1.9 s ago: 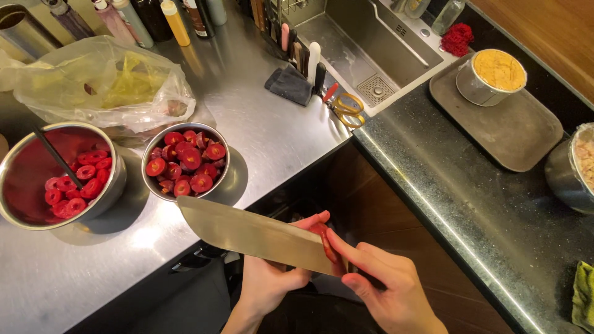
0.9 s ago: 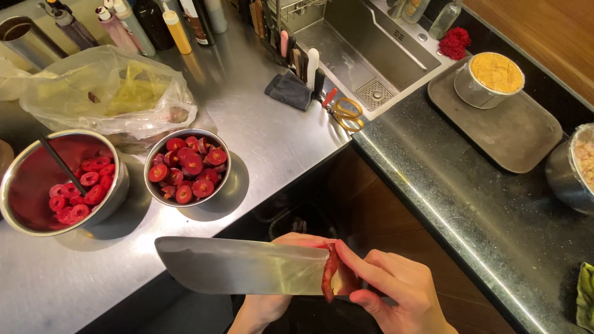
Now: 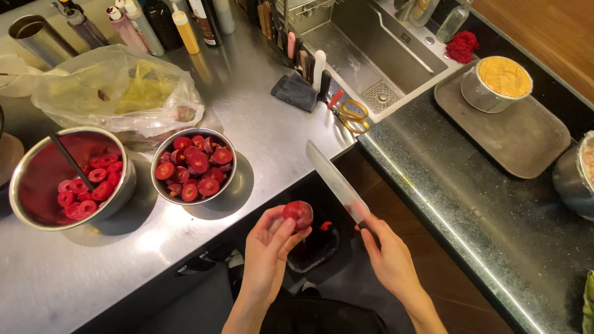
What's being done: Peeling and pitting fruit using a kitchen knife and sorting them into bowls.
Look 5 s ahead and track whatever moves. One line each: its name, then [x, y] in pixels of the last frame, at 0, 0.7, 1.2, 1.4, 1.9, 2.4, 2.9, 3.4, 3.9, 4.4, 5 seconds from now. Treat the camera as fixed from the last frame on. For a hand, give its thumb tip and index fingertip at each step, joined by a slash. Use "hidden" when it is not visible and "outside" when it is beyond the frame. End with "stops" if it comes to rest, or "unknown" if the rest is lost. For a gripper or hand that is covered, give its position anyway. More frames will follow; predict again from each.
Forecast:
large kitchen knife: [343, 191] [278, 237] [270, 238] [270, 253] [280, 246] [277, 261] [280, 276] [273, 304] [354, 192] [329, 198] [275, 235]
red plum half: [298, 214] [314, 224] [315, 232] [315, 239] [327, 234] [324, 235] [324, 248] [327, 268] [292, 216] [303, 216] [311, 224]
left hand: [288, 220]/[294, 208] [314, 246]/[305, 221] [320, 266]/[310, 219] [320, 266]/[314, 225] [307, 280]/[317, 206] [316, 235]/[327, 225] [318, 256]/[329, 237] [324, 273]/[336, 256] [284, 214]/[294, 200] [295, 217]/[305, 201] [309, 241]/[301, 216]
right hand: [361, 232]/[358, 204] [328, 274]/[333, 226] [330, 283]/[336, 237] [336, 298]/[338, 238] [346, 293]/[345, 241] [339, 295]/[346, 238] [359, 309]/[348, 250] [375, 320]/[347, 271] [374, 238]/[372, 210] [351, 242]/[356, 208] [329, 278]/[334, 227]

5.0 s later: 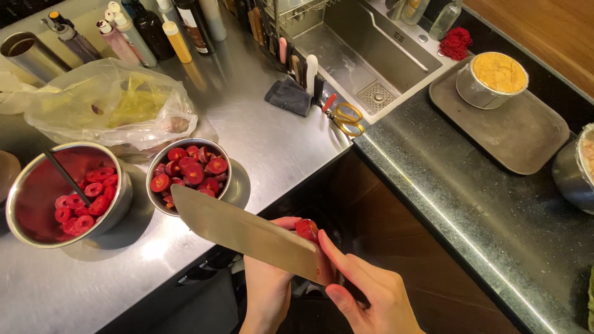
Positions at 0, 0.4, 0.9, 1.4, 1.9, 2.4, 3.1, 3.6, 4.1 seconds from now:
large kitchen knife: [269, 243] [267, 246] [267, 253] [267, 258] [277, 259] [265, 294] [272, 274] [354, 200] [331, 204]
red plum half: [306, 230] [307, 233] [310, 236] [314, 244] [323, 248] [324, 254] [322, 250] [303, 252] [293, 227]
left hand: [304, 247]/[297, 221] [311, 265]/[299, 226] [315, 264]/[299, 229] [314, 278]/[299, 236] [317, 287]/[311, 241] [303, 268]/[323, 231] [318, 288]/[312, 243] [287, 267]/[299, 226] [269, 229]/[289, 207]
right hand: [325, 285]/[328, 233] [333, 291]/[331, 240] [330, 293]/[330, 238] [343, 300]/[338, 246] [356, 308]/[340, 250] [345, 320]/[343, 256] [352, 321]/[344, 256] [375, 242]/[371, 206] [344, 220]/[345, 206]

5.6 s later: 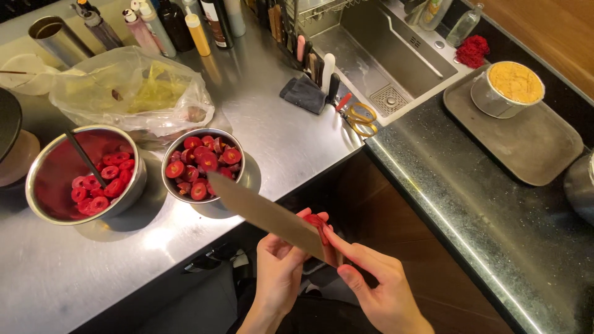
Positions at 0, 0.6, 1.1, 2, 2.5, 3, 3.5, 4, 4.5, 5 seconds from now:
large kitchen knife: [283, 225] [355, 201] [357, 159] [266, 138] [272, 145] [297, 154] [287, 137] [265, 138] [332, 154] [327, 172]
red plum half: [314, 224] [233, 211] [83, 178] hidden hidden hidden hidden hidden hidden hidden
dark red plum: hidden hidden hidden hidden hidden [168, 120] [132, 92] [240, 141] [333, 181] [329, 197]
left hand: [308, 240]/[308, 211] [230, 214]/[232, 197] [96, 178]/[80, 168] [201, 188]/[185, 169] [191, 161]/[180, 147] [170, 127]/[172, 122] [139, 88]/[138, 84] [240, 159]/[238, 121] [334, 197]/[323, 165] [330, 212]/[317, 183]
right hand: [333, 267]/[330, 228] [364, 228]/[359, 217] [340, 196]/[348, 191] [250, 183]/[261, 172] [256, 189]/[269, 173] [280, 194]/[292, 180] [272, 182]/[285, 165] [276, 191]/[276, 162] [365, 235]/[356, 190] [362, 244]/[351, 200]

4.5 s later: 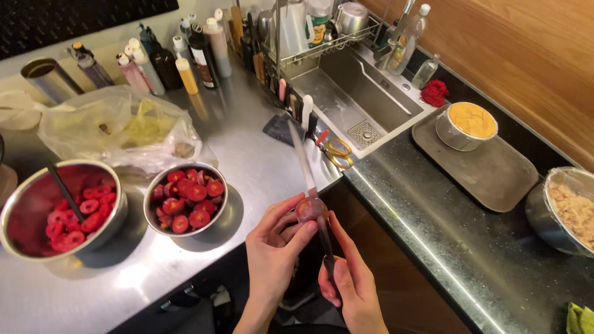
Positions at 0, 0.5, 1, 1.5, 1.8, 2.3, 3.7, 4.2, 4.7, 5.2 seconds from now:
large kitchen knife: [311, 186] [306, 202] [312, 205] [313, 202] [308, 221] [314, 211] [370, 213] [336, 213] [318, 205] [343, 195]
dark red plum: [311, 211] [308, 225] [316, 241] [320, 240] [316, 245] [314, 238] [294, 219] [317, 257] [301, 244] [293, 234]
left hand: [312, 226]/[303, 196] [309, 239]/[296, 212] [320, 257]/[305, 225] [306, 250]/[306, 231] [315, 256]/[303, 231] [318, 256]/[305, 230] [288, 233]/[291, 206] [322, 256]/[319, 240] [298, 227]/[308, 250] [242, 206]/[261, 231]
right hand: [340, 260]/[333, 219] [337, 269]/[328, 228] [342, 269]/[329, 233] [342, 270]/[339, 229] [340, 282]/[334, 233] [346, 280]/[339, 230] [348, 282]/[342, 242] [325, 238]/[326, 253] [308, 236]/[315, 244] [305, 224]/[290, 225]

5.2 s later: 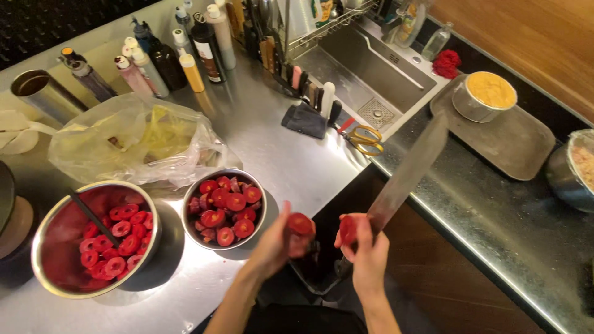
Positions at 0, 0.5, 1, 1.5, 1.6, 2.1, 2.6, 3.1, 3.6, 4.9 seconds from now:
large kitchen knife: [399, 186] [376, 187] [377, 214] [358, 241] [365, 241] [373, 251] [367, 274] [360, 274] [366, 277] [372, 277]
dark red plum: [350, 229] [347, 221] [344, 223] [370, 233] [375, 236] [388, 247] [391, 261] [403, 257] [403, 264] [415, 267]
red plum half with pit: [299, 225] [274, 213] [248, 201] stops
left hand: [287, 204]/[310, 228] [252, 193]/[251, 179] [348, 225]/[349, 215] [366, 237]/[368, 231] [372, 242]/[371, 235] [386, 255]/[384, 241] [385, 267]/[389, 250] [410, 288]/[394, 244] [406, 285]/[393, 253] [423, 307]/[414, 259]
right hand: [364, 218]/[344, 220] [364, 213]/[337, 208] [384, 239]/[387, 223] [394, 276]/[400, 239] [402, 277]/[407, 241] [423, 290]/[419, 249] [427, 306]/[413, 262] [423, 306]/[418, 262] [430, 311]/[420, 264] [439, 313]/[422, 267]

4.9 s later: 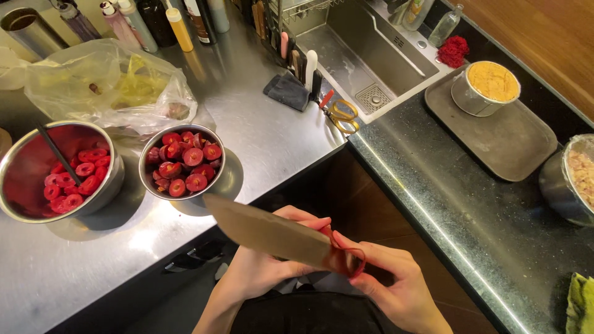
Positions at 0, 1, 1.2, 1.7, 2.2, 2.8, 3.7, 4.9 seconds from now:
large kitchen knife: [290, 240] [283, 250] [286, 246] [287, 238] [280, 237] [275, 246] [278, 250] [276, 245]
left hand: [322, 269]/[326, 223] [315, 253]/[322, 218] [314, 254]/[321, 222] [324, 259]/[329, 214] [317, 254]/[320, 216] [313, 234]/[320, 205] [316, 237]/[331, 208] [319, 246]/[324, 211]
right hand: [349, 282]/[343, 236] [341, 282]/[343, 231] [347, 284]/[347, 229] [345, 272]/[347, 226] [342, 276]/[342, 228] [341, 272]/[339, 227] [348, 281]/[340, 227] [345, 280]/[342, 232]

